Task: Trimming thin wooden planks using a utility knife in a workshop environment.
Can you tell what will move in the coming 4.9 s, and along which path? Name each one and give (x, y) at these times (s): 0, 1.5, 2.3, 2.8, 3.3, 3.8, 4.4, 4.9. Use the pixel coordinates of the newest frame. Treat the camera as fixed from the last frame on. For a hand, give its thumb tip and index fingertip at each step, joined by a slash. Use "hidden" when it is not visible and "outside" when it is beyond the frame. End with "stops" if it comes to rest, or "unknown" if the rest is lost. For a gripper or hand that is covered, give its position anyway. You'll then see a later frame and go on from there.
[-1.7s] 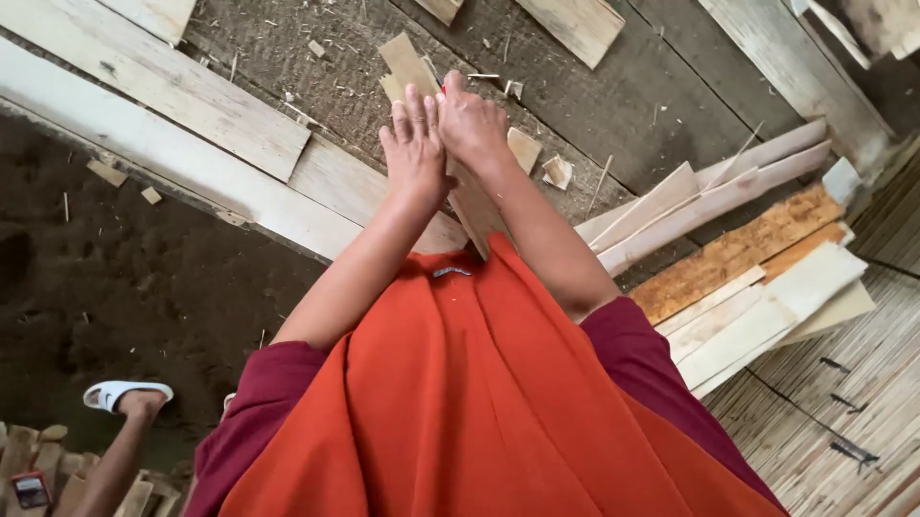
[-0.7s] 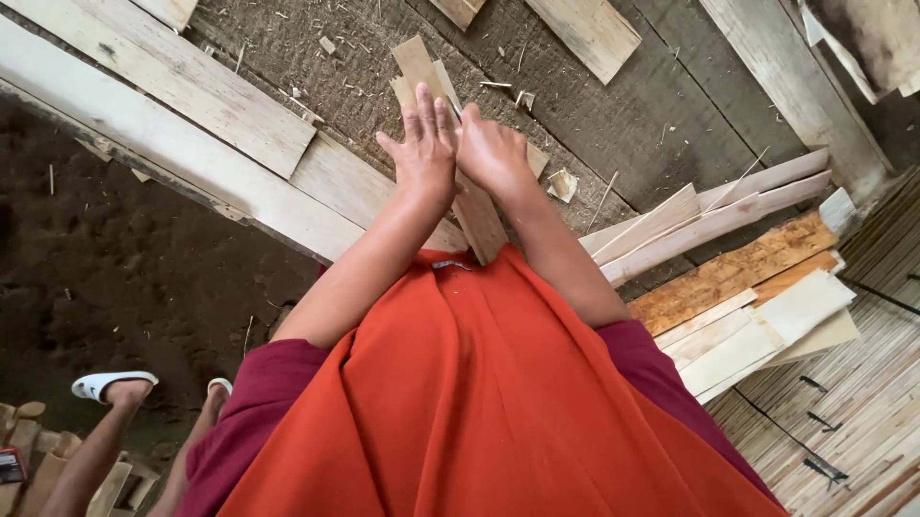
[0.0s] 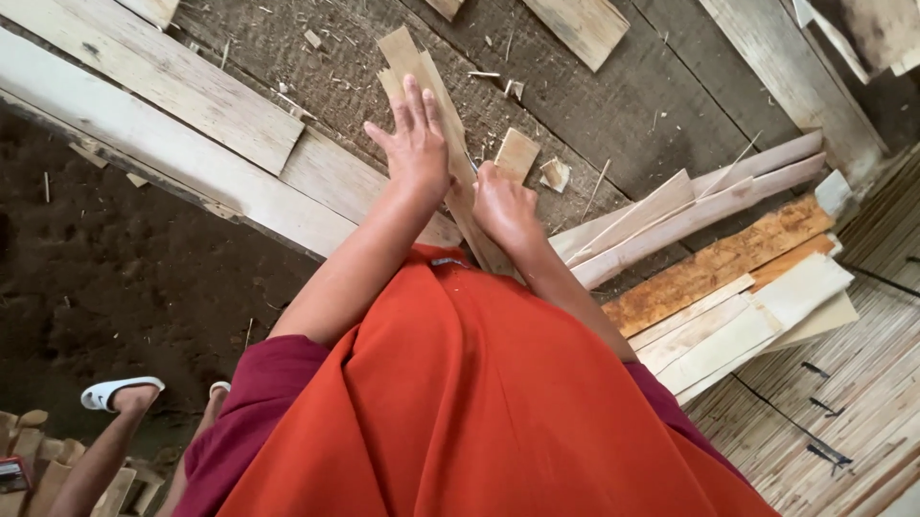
red utility knife: (476, 172) (484, 135) (567, 129) (453, 86) (457, 95) (502, 189) (517, 202) (522, 216)
narrow tan wooden strip: (450, 155) (450, 155) (450, 155) (450, 155) (450, 155) (450, 155) (486, 160) (573, 144)
pale cream wooden plank: (436, 161) (436, 161) (436, 161) (436, 161) (436, 161) (436, 161) (436, 161) (471, 153)
thin wood sliver: hidden (452, 86) (551, 91) (572, 91) stops
left hand: (454, 184)/(426, 87) (468, 178)/(434, 91) (469, 180)/(434, 87) (466, 184)/(434, 91) (468, 182)/(438, 90) (471, 176)/(442, 82) (453, 136)/(440, 89) (438, 152)/(442, 135)
right hand: (478, 183)/(487, 185) (468, 130)/(477, 129) (551, 129)/(564, 129) (453, 90)/(467, 92) (451, 105)/(469, 110) (506, 205)/(516, 201) (517, 208)/(519, 207) (501, 235)/(522, 220)

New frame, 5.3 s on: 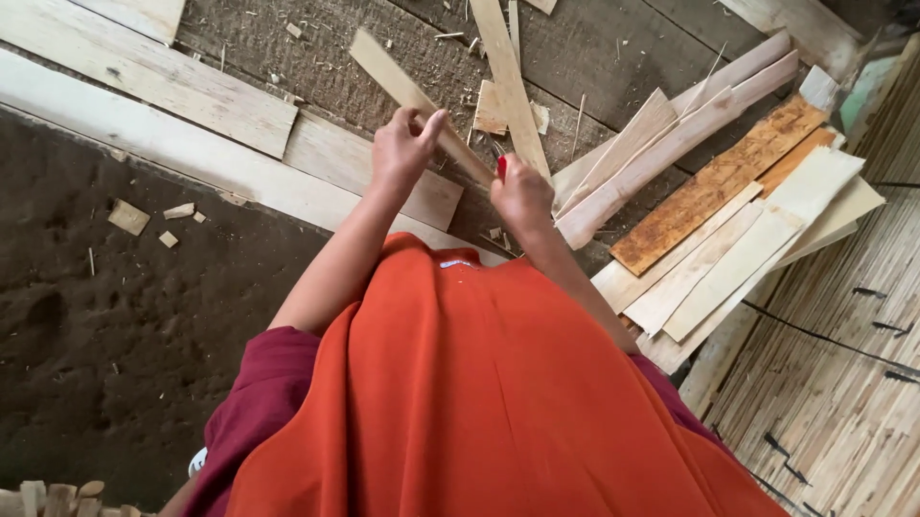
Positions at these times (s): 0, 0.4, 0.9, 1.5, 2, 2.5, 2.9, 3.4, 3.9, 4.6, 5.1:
red utility knife: (502, 168) (532, 160) (529, 182) (540, 161) (569, 205) (573, 197) (528, 162) (538, 157) (522, 162) (567, 199) (557, 184)
narrow tan wooden strip: (509, 86) (509, 86) (509, 86) (523, 109) (591, 108) (622, 112) (519, 70) (446, 58) (455, 56) (492, 74) (503, 77)
pale cream wooden plank: (428, 115) (433, 104) (441, 103) (478, 106) (500, 100) (551, 111) (554, 109) (561, 131) (530, 112) (587, 164) (580, 140)
left hand: (445, 119)/(421, 118) (413, 111)/(417, 112) (435, 122)/(436, 118) (467, 120)/(469, 122) (490, 108)/(485, 114) (531, 128)/(527, 127) (505, 96)/(504, 102) (437, 96)/(439, 103) (445, 90)/(446, 95) (474, 106)/(472, 111) (478, 125)/(478, 115)
right hand: (500, 183)/(500, 175) (515, 173)/(534, 147) (508, 186)/(511, 179) (523, 173)/(543, 160) (556, 191)/(561, 195) (562, 186)/(564, 193) (510, 146)/(520, 161) (527, 164)/(546, 150) (521, 173)/(518, 160) (555, 210)/(557, 204) (550, 194)/(551, 186)

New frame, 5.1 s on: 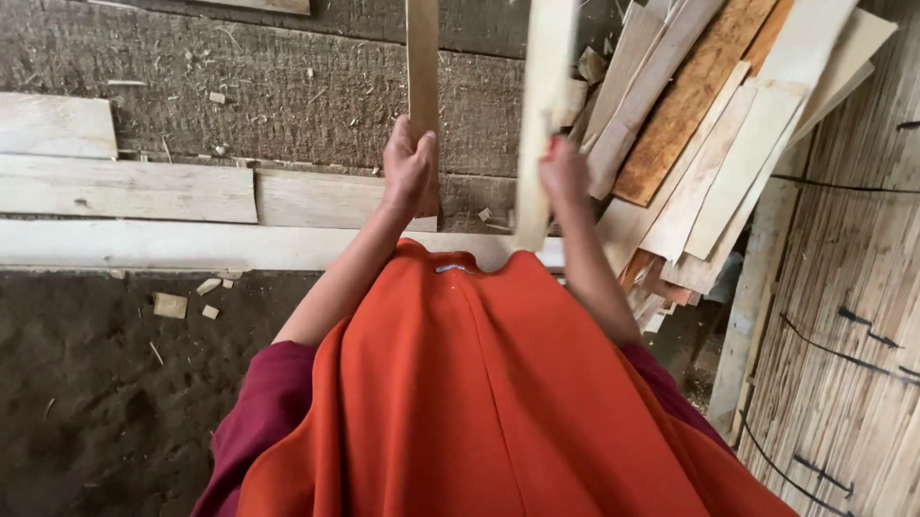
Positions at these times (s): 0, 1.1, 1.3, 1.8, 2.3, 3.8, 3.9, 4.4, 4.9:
red utility knife: (553, 146) (577, 162) (626, 180) (692, 218) (684, 220) (636, 177) (629, 172) (542, 158) (534, 155)
narrow tan wooden strip: (423, 86) (538, 82) stops
pale cream wooden plank: (545, 101) (577, 76) stops
orange-brown wooden plank: (690, 92) (690, 92) (690, 92) (690, 92) (666, 112) (639, 101) (638, 98) (585, 67) (449, 83)
bunch of pale wooden planks: (759, 132) (759, 132) (759, 132) (733, 172) (764, 169) (759, 145) stops
left hand: (436, 132)/(432, 123) (514, 154)/(513, 119) (554, 167)/(571, 154) (633, 217)/(642, 181) (608, 189)/(605, 143) (536, 163)/(550, 155) (535, 159)/(555, 147) (489, 141)/(498, 66) (373, 135)/(381, 68)
right hand: (549, 160)/(548, 150) (571, 172)/(572, 165) (624, 184)/(629, 173) (664, 225)/(680, 211) (661, 221)/(679, 214) (621, 154)/(625, 146) (617, 145)/(624, 142) (520, 138)/(528, 143) (513, 171)/(540, 147)

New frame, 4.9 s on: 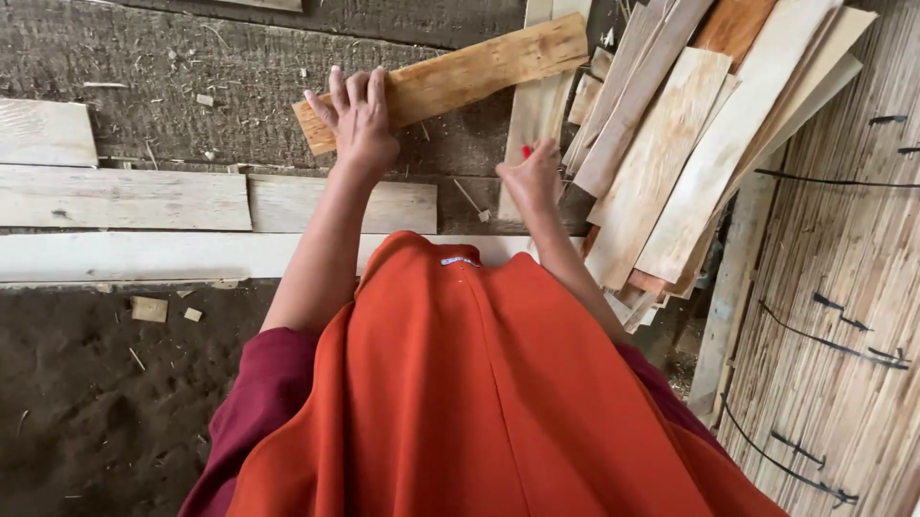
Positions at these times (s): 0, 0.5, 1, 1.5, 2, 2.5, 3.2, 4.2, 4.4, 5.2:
red utility knife: (528, 152) (582, 152) (487, 184) (484, 190) (484, 188) (500, 103) (477, 79) (491, 131) (481, 94) (482, 138)
narrow tan wooden strip: (526, 108) (592, 102) (471, 87) (469, 86) (469, 96) (459, 108) stops
left hand: (369, 136)/(375, 69) (394, 139)/(386, 56) (449, 105)/(443, 55) (465, 117)/(453, 61) (466, 117)/(457, 64) (464, 133)/(454, 64) (463, 134)/(454, 63) (460, 144)/(454, 74) (457, 147)/(453, 78) (442, 129)/(455, 72)
right hand: (507, 168)/(533, 144) (560, 147)/(594, 124) (475, 190)/(503, 133) (465, 189)/(495, 140) (453, 191)/(494, 141) (496, 110)/(506, 94) (480, 89)/(489, 77) (487, 145)/(497, 138) (480, 105)/(487, 99) (490, 151)/(496, 138)

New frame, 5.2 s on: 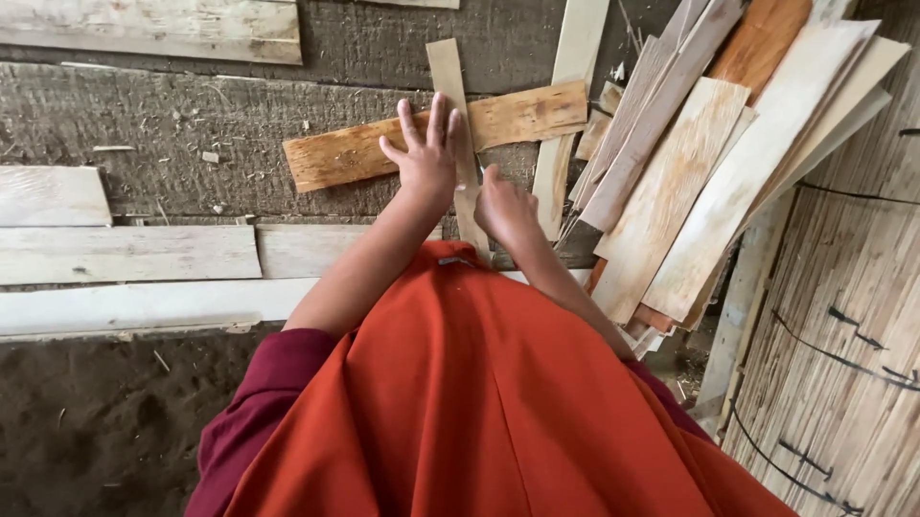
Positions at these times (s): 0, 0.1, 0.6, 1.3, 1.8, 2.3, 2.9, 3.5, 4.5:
red utility knife: (484, 175) (484, 176) (474, 122) (485, 179) (490, 166) (472, 120) (485, 178) (506, 170) (529, 239)
left hand: (445, 167)/(457, 112) (455, 181)/(457, 111) stops
right hand: (492, 188)/(498, 174) (491, 190)/(495, 182) (471, 138)/(482, 127) (467, 160)/(486, 144) (486, 182)/(496, 175) (468, 137)/(480, 116) (474, 165)/(488, 143) (499, 179)/(508, 177) (570, 114)/(594, 99)

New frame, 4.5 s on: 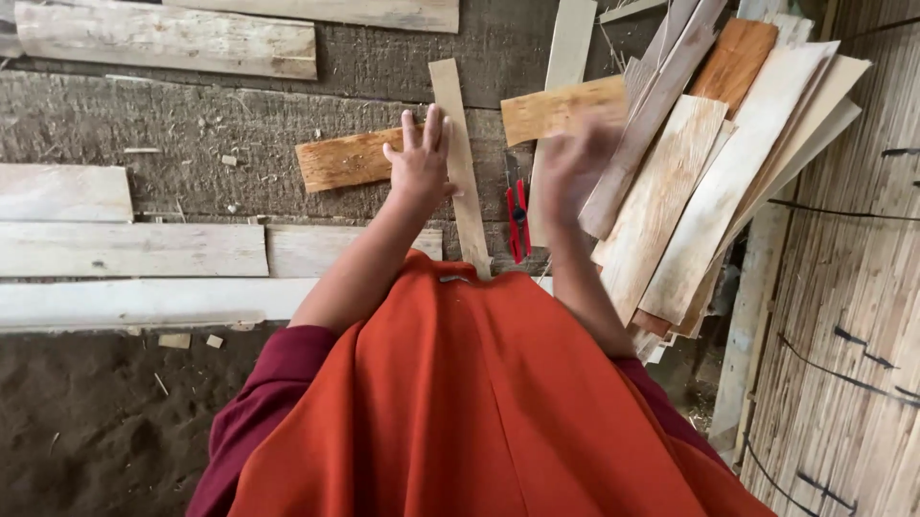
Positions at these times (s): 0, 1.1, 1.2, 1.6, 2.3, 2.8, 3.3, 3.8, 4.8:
narrow tan wooden strip: (460, 165) (512, 162) (500, 179) stops
orange-brown wooden plank: (377, 158) (399, 163) (405, 162) (397, 155) (217, 211) (125, 157) (105, 169) (120, 167) (124, 157)
left hand: (456, 190)/(446, 122) (432, 157)/(434, 135) (438, 165)/(443, 137) (416, 190)/(435, 140) (267, 220)/(256, 179) (153, 246)/(118, 190) (91, 210)/(52, 159) (104, 184)/(67, 154) (146, 174)/(106, 144)
right hand: (561, 123)/(583, 108) (525, 175)/(533, 156) (508, 166)/(528, 128) (489, 165)/(489, 154) (316, 233)/(299, 195) (237, 174)/(213, 139) (221, 184)/(196, 146) (228, 183)/(204, 147) (246, 167)/(238, 139)

